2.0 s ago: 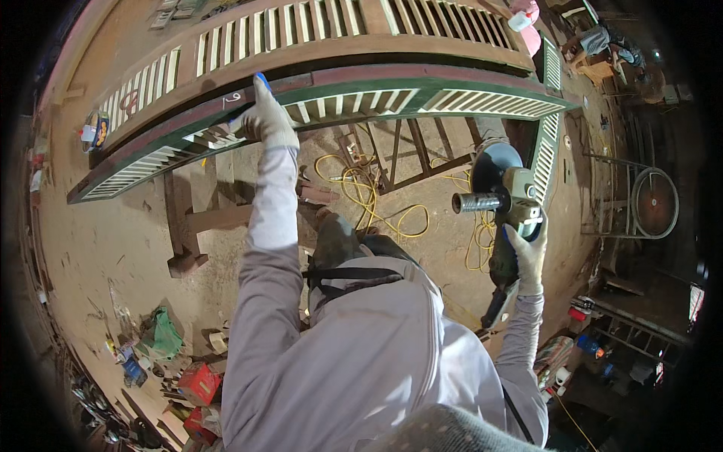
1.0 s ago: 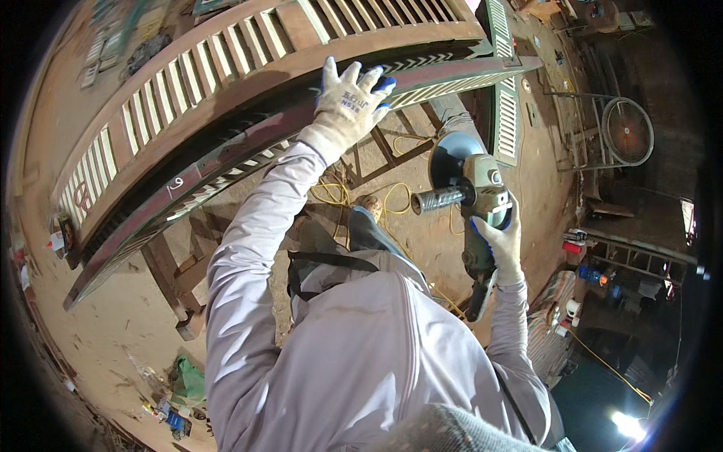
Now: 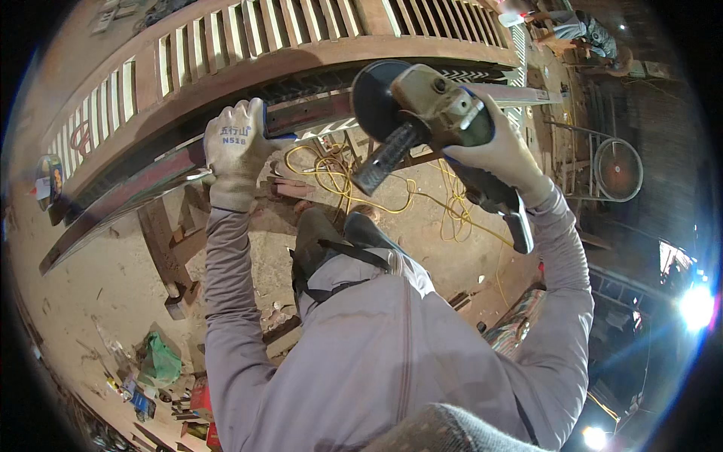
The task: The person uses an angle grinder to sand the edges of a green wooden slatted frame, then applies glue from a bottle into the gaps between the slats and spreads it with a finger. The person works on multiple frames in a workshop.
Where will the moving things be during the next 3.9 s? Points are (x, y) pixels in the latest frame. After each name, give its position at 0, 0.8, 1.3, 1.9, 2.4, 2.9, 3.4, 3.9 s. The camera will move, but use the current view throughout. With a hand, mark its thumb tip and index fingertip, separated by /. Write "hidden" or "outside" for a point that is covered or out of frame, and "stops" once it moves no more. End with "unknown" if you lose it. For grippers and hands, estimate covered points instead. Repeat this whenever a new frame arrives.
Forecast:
angle grinder with black sanding disc: (450, 130) (511, 116) (520, 118) (511, 116) (507, 108) (504, 108) (426, 105) (515, 106)
green wooden shutter frame with white slats: (288, 122) (312, 109) (326, 108) (325, 107) (321, 106) (323, 109) (300, 113) (339, 104)
left hand: (287, 141)/(256, 107) (268, 125)/(244, 105) (274, 134)/(244, 108) (271, 134)/(247, 109) (265, 131)/(247, 107) (260, 127)/(248, 110) (278, 137)/(250, 102) (272, 136)/(239, 109)
right hand: (451, 151)/(466, 93) (507, 119)/(519, 91) (521, 119)/(529, 97) (511, 122)/(521, 96) (508, 118)/(519, 89) (503, 117)/(515, 89) (434, 134)/(451, 74) (517, 120)/(528, 90)

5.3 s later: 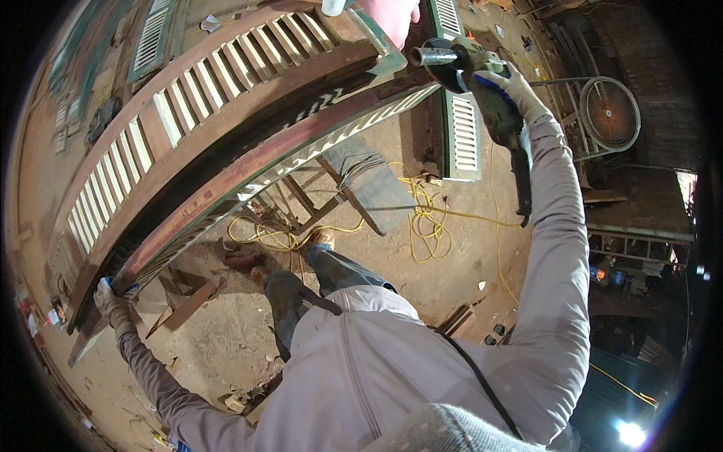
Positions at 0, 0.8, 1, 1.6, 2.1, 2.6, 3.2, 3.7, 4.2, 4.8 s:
angle grinder with black sanding disc: (483, 81) (486, 88) (476, 85) (481, 114) (455, 193) (231, 339) (115, 340) (102, 339) (93, 341) (106, 331)
green wooden shutter frame with white slats: (203, 212) (205, 209) (203, 210) (186, 218) (155, 236) (139, 246) (139, 246) (139, 246) (148, 255) (147, 254)
left hand: (124, 288)/(106, 279) (122, 291)/(104, 282) (122, 292)/(103, 281) (114, 272)/(109, 265) (124, 294)/(81, 285) (164, 365)/(140, 359) (180, 387)/(168, 385) (116, 375)/(98, 374) (87, 346)/(74, 340) (85, 343)/(73, 338)
right hand: (478, 75)/(491, 67) (477, 82)/(488, 70) (467, 81)/(476, 64) (490, 104)/(493, 86) (470, 195)/(482, 164) (218, 352)/(215, 309) (118, 353)/(96, 316) (100, 348)/(88, 316) (91, 352)/(79, 315) (100, 341)/(96, 304)

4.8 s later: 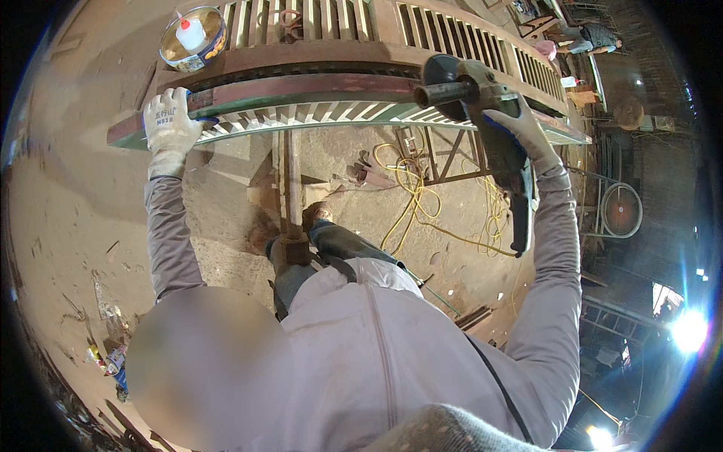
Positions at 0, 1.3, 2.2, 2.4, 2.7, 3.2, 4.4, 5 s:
angle grinder with black sanding disc: (491, 115) (483, 122) (275, 97) (342, 99) (447, 120) (360, 97) (140, 124) (173, 107)
green wooden shutter frame with white slats: (412, 104) (410, 103) (423, 100) (442, 99) (378, 101) (361, 110) (366, 102) (349, 105)
left hand: (203, 119)/(181, 94) (204, 111)/(192, 94) (157, 130)/(114, 111) (155, 129)/(122, 113) (156, 133)/(129, 117) (151, 135)/(132, 115) (173, 131)/(155, 118) (174, 128)/(159, 114)
right hand: (486, 112)/(498, 93) (478, 109)/(495, 102) (258, 125)/(323, 64) (324, 116)/(383, 72) (434, 109)/(460, 92) (347, 101)/(380, 71) (124, 145)/(150, 78) (157, 128)/(186, 72)

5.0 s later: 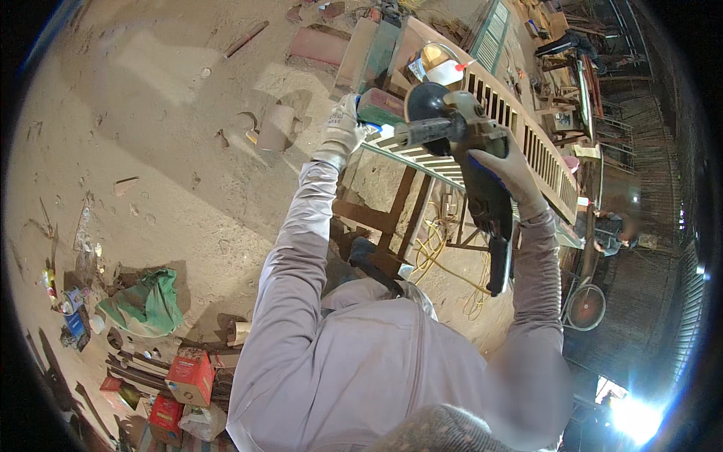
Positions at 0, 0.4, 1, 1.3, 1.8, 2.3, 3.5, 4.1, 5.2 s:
angle grinder with black sanding disc: (474, 147) (451, 141) (456, 142) (465, 148) (457, 144) (497, 190) (363, 273) (288, 254) (312, 242)
green wooden shutter frame with white slats: (491, 186) (501, 198) (502, 200) (501, 196) stops
left hand: (372, 124)/(362, 100) (370, 125)/(358, 98) (372, 124)/(361, 99) (371, 126)/(359, 100) (373, 126)/(361, 101) (338, 152)/(319, 135) (343, 299)/(332, 287) (267, 278)/(254, 259) (283, 255)/(281, 250)
right hand: (470, 156)/(482, 126) (450, 154)/(466, 114) (453, 156)/(470, 117) (463, 160)/(477, 125) (452, 155)/(467, 117) (489, 204)/(510, 173) (362, 300)/(386, 251) (313, 295)/(321, 260) (308, 282)/(340, 228)

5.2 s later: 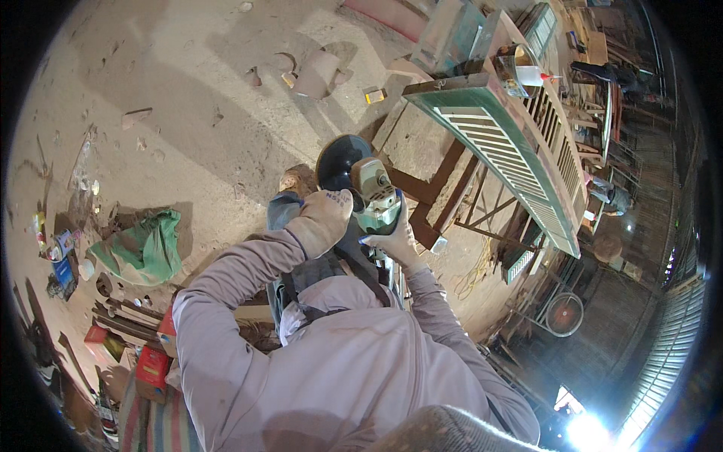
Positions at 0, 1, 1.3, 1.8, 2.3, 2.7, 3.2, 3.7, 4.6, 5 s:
angle grinder with black sanding disc: (373, 201) (380, 205) (383, 203) (404, 210) (414, 220) (436, 246) (430, 245) (407, 223) (390, 217) (384, 216)
left hand: (340, 211)/(338, 206) (349, 218)/(348, 211) (351, 215)/(350, 208) (369, 222)/(371, 213) (381, 229)/(382, 221) (406, 247)/(406, 242) (398, 253)/(399, 246) (377, 236)/(377, 232) (360, 232)/(360, 227) (356, 232)/(354, 227)
right hand: (362, 242)/(398, 191) (366, 229)/(397, 193) (370, 226)/(402, 195) (386, 234)/(422, 206) (395, 241)/(432, 220) (412, 261)/(446, 249) (408, 264)/(443, 247) (391, 249)/(427, 224) (378, 246)/(409, 219) (373, 244)/(406, 215)

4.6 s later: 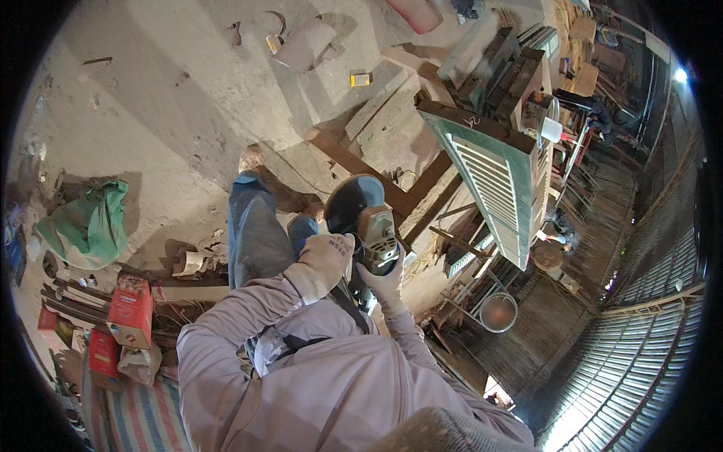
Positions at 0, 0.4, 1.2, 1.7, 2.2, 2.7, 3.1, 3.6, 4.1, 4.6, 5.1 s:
angle grinder with black sanding disc: (375, 237) (369, 237) (369, 243) (374, 252) (383, 256) (399, 284) (403, 294) (405, 319) (400, 328) (438, 315) (458, 295)
left hand: (344, 253)/(343, 246) (339, 252)/(337, 246) (341, 259)/(337, 251) (343, 265)/(340, 259) (353, 269)/(351, 260) (372, 292)/(380, 275) (381, 296)/(394, 279) (395, 320)/(405, 310) (397, 324)/(402, 318) (436, 309)/(440, 303) (453, 297)/(457, 288)
right hand: (357, 265)/(392, 239) (354, 264)/(389, 236) (355, 269)/(389, 241) (356, 276)/(389, 252) (361, 280)/(398, 261) (379, 297)/(405, 292) (386, 308)/(402, 305) (394, 323)/(403, 325) (393, 329)/(396, 333) (433, 316)/(434, 322) (452, 302)/(457, 301)

